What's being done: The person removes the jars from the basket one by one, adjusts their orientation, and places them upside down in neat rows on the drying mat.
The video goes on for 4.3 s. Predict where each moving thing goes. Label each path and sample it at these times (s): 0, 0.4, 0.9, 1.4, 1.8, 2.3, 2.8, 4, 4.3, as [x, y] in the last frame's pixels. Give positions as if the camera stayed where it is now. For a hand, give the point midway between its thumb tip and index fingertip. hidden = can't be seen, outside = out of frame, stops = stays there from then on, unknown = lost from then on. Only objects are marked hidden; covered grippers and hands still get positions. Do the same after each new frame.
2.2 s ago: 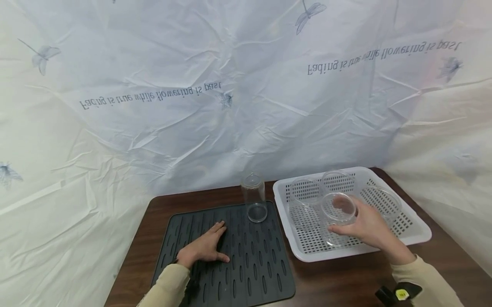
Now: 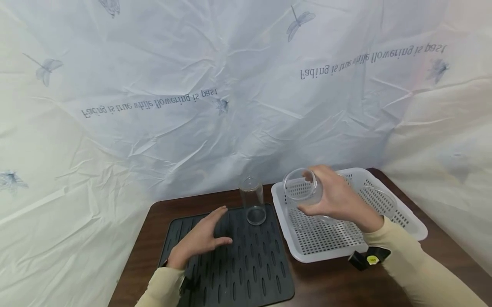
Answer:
tall narrow clear plastic jar: [314, 196] [307, 192] [298, 190] [290, 187] [285, 187] [279, 189] [274, 192] stops
left hand: [232, 226] [235, 218] [241, 211] [244, 204] [249, 200] [254, 195] [259, 194] stops
right hand: [303, 194] [297, 192] [290, 190] [282, 188] [276, 188] [270, 189] [262, 196] [260, 193] [264, 192]

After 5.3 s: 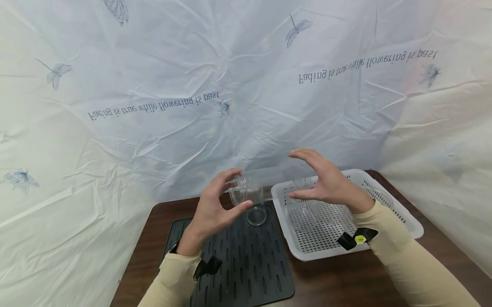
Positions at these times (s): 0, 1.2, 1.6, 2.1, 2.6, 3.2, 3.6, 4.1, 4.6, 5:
tall narrow clear plastic jar: [269, 185] [268, 184] [269, 183] [270, 184] [271, 183] [272, 183] [277, 183] [277, 187] [276, 193] [275, 196]
right hand: [291, 177] [301, 170] [298, 171] [297, 174] [299, 172] [299, 172] [304, 170] [304, 172] [300, 173] [297, 174]

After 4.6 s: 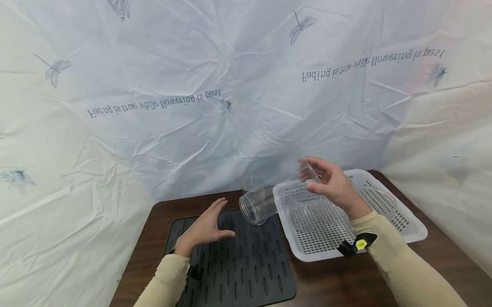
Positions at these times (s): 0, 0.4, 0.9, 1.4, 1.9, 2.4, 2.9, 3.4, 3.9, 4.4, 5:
tall narrow clear plastic jar: [279, 193] [277, 196] [272, 200] [271, 201] [269, 201] [266, 205] [264, 209] [262, 211] [260, 216] [258, 218] [258, 220]
left hand: [232, 218] [229, 227] [228, 234] [229, 238] [228, 240] unknown
right hand: [304, 173] [301, 174] [289, 179] [281, 184] [275, 187] [267, 193] [264, 197] [259, 200] [254, 205] [252, 206] [251, 209]

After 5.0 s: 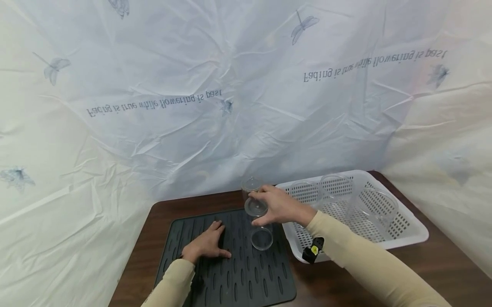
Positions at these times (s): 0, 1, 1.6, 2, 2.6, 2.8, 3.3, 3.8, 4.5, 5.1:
right hand: [252, 210] [250, 212] [258, 205] [273, 196] [300, 187] [309, 184] [334, 183] [356, 184] [368, 191] [377, 197]

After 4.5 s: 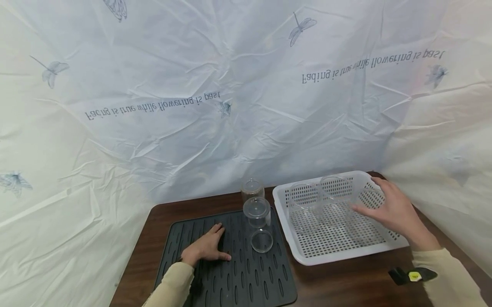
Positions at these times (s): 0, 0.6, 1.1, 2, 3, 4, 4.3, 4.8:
wide clear plastic jar: [371, 216] [371, 216] [371, 217] [374, 210] [359, 200] [315, 192] [326, 195] [318, 196]
right hand: [367, 192] [377, 198] [384, 208] [385, 204] [364, 191] [318, 184] [322, 191] [313, 193]

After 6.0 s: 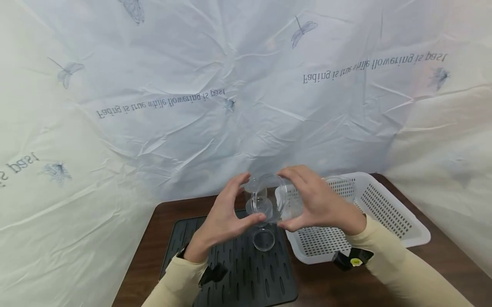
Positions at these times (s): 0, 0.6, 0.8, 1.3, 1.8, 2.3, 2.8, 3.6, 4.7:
wide clear plastic jar: [283, 199] [281, 201] [271, 195] [263, 190] [262, 190] [259, 188] [260, 188] [268, 191] [273, 187]
left hand: [260, 195] [267, 196] [261, 192] [253, 188] [252, 187] [245, 185] [243, 184] [247, 189] [239, 193]
right hand: [280, 201] [273, 204] [263, 199] [256, 195] [255, 193] [274, 181] [290, 172] [296, 179] [297, 176]

